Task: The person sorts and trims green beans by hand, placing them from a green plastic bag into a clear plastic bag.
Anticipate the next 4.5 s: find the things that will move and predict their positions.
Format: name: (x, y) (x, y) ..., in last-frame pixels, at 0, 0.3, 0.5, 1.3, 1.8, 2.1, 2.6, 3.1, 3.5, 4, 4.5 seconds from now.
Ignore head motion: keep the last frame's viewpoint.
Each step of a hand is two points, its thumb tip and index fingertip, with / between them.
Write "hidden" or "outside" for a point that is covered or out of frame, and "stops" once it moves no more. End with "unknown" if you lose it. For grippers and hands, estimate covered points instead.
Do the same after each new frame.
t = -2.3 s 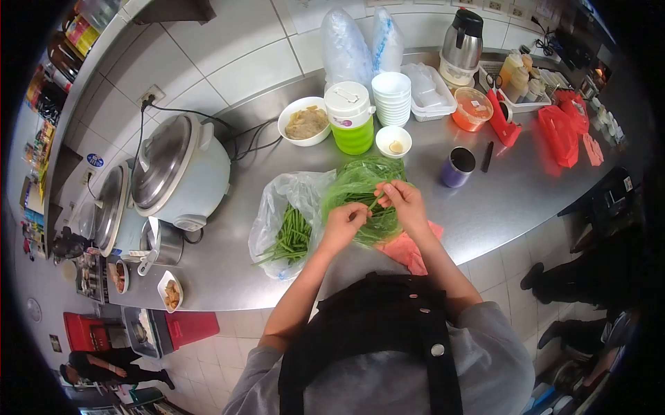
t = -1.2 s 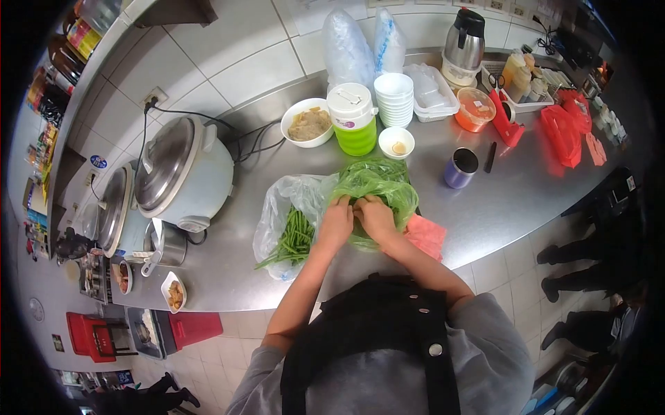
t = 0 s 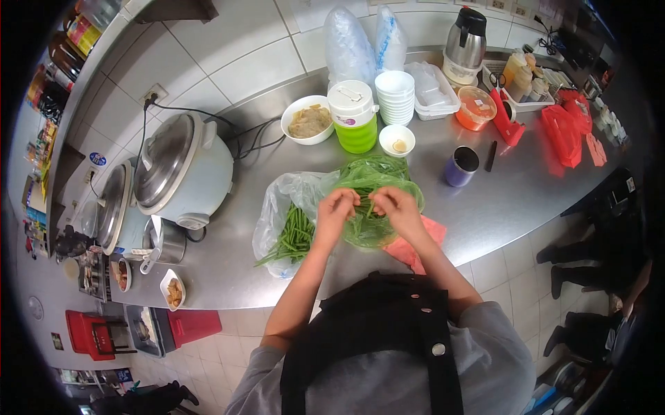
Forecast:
green bean: (365, 198) (369, 198) (371, 197) (297, 251) (256, 280) stops
left hand: (350, 194)/(357, 197) (362, 203)/(370, 206) (363, 204)/(370, 207) (361, 220)/(360, 209) (354, 214)/(358, 199) (353, 211)/(357, 203) (354, 202)/(359, 204) (355, 205)/(361, 205) (368, 204)/(374, 207) (372, 215)/(373, 204) (292, 248)/(293, 225)
right hand: (375, 198)/(372, 198) (380, 185)/(378, 185) (381, 186)/(380, 185) (327, 207)/(321, 199) (370, 221)/(372, 213) (388, 207)/(388, 201) (380, 202)/(383, 198) (379, 185)/(372, 184) (373, 192)/(370, 188) (352, 184)/(343, 170) (370, 186)/(366, 183)

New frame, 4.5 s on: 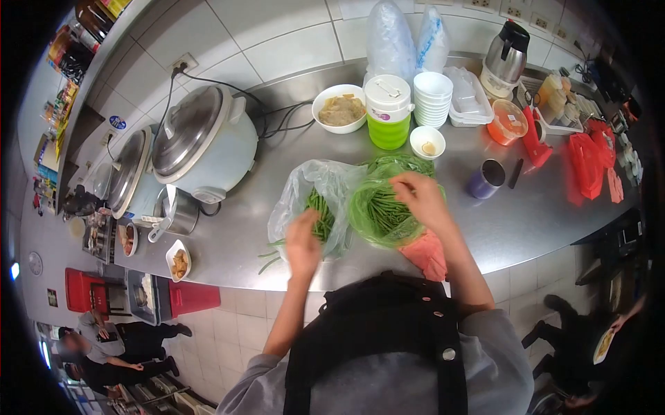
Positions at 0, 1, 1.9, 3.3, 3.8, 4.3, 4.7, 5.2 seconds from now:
green bean: (268, 265) (273, 245) hidden hidden hidden hidden hidden hidden
green bean: hidden hidden hidden (381, 205) (397, 200) (404, 171) hidden hidden
left hand: (310, 236)/(315, 214) (273, 260)/(271, 259) (301, 221)/(301, 208) (368, 207)/(368, 205) (387, 210)/(393, 214) (385, 218)/(387, 214) (368, 223)/(371, 210) (378, 213)/(381, 208)
right hand: (399, 186)/(395, 181) (415, 200)/(413, 195) (377, 217)/(379, 209) (397, 209)/(396, 204) (406, 190)/(400, 191) (412, 174)/(405, 168) (386, 207)/(387, 205) (409, 214)/(406, 210)

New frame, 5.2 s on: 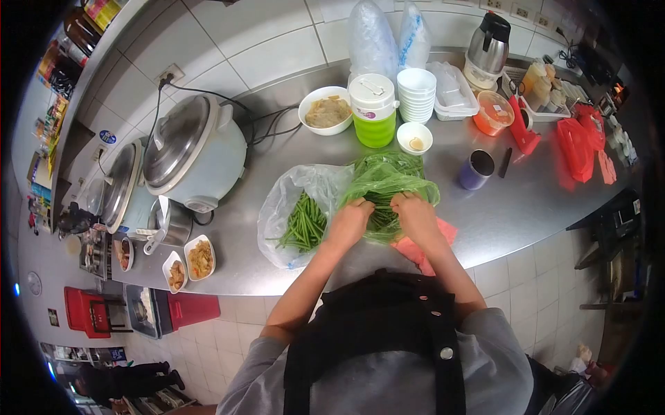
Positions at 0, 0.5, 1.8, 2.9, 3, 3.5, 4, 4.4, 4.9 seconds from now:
left hand: (370, 210)/(371, 206) (365, 206)/(362, 211) (359, 222)/(361, 205) (369, 205)/(368, 205) (367, 199)/(368, 199) (376, 204)/(379, 202) (376, 221)/(375, 215) (353, 219)/(356, 203) (363, 217)/(370, 207)
right hand: (400, 209)/(397, 205) (379, 214)/(376, 210) (376, 201)/(374, 197) (396, 206)/(390, 202) (392, 203)/(387, 200) (391, 186)/(390, 181) (369, 199)/(364, 189) (384, 217)/(386, 215) (392, 213)/(390, 213)

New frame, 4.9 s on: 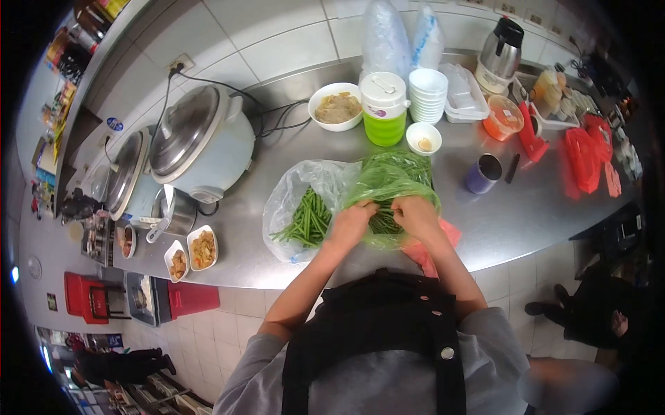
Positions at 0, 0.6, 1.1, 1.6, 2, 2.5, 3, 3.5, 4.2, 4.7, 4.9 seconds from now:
green bean: hidden (381, 210) (385, 197) (386, 197) hidden hidden hidden hidden hidden hidden hidden
green bean: hidden hidden hidden hidden hidden hidden hidden (388, 200) (402, 180) hidden hidden
left hand: (369, 214)/(376, 205) (371, 215)/(365, 215) (380, 204)/(381, 206) (384, 207)/(382, 207) (387, 218)/(388, 202) (377, 205)/(382, 193) (383, 206)/(384, 204) (375, 197)/(382, 201) (389, 219)/(389, 217) (370, 215)/(372, 211) (371, 212)/(377, 208)
right hand: (398, 213)/(396, 212) (391, 213)/(388, 207) (391, 190)/(388, 191) (395, 189)/(392, 187) (334, 206)/(326, 198) (394, 199)/(395, 198) (411, 210)/(411, 207) (398, 198)/(395, 203) (401, 181)/(398, 176) (391, 220)/(393, 219) (388, 224)/(389, 222)

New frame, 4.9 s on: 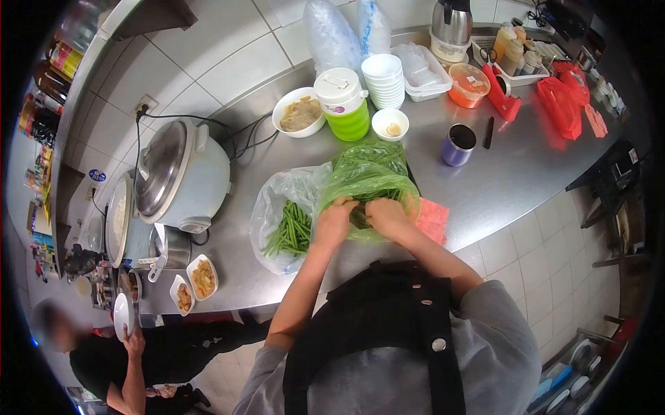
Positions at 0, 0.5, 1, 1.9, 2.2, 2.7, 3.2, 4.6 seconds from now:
left hand: (350, 209)/(355, 203) (355, 207)/(355, 205) (362, 203)/(369, 208) (342, 213)/(344, 209) (349, 211)/(353, 201) (354, 206)/(356, 200) (355, 205)/(352, 204) (344, 217)/(344, 214)
right hand: (370, 217)/(371, 215) (379, 208)/(378, 203) (371, 183)/(370, 186) (349, 207)/(348, 205) (364, 220)/(366, 203) (383, 205)/(384, 198) (370, 203)/(372, 196) (335, 207)/(330, 204)

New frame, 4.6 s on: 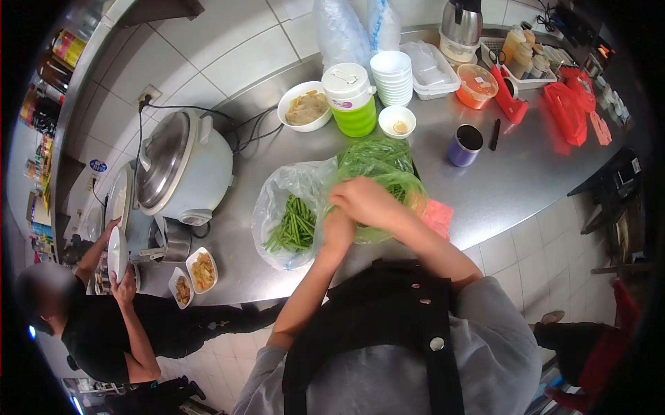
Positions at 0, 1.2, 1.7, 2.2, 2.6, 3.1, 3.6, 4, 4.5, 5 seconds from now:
green bean: hidden (365, 196) (374, 184) (377, 176) (378, 188) (277, 211) hidden hidden hidden hidden
left hand: (348, 213)/(348, 211) (354, 195)/(356, 192) (364, 198)/(376, 200) (366, 204)/(367, 206) (371, 217)/(368, 214) (344, 215)/(345, 206) (353, 206)/(357, 197) (359, 206)/(358, 203) (362, 207)/(367, 209) (368, 211)/(365, 208)
right hand: (341, 203)/(336, 200) (377, 198)/(375, 193) (383, 170)/(378, 169) (379, 176)/(376, 172) (380, 185)/(378, 182) (340, 208)/(331, 202) (364, 211)/(364, 205) (376, 200)/(378, 194) (373, 189)/(371, 189) (367, 199)/(366, 194)

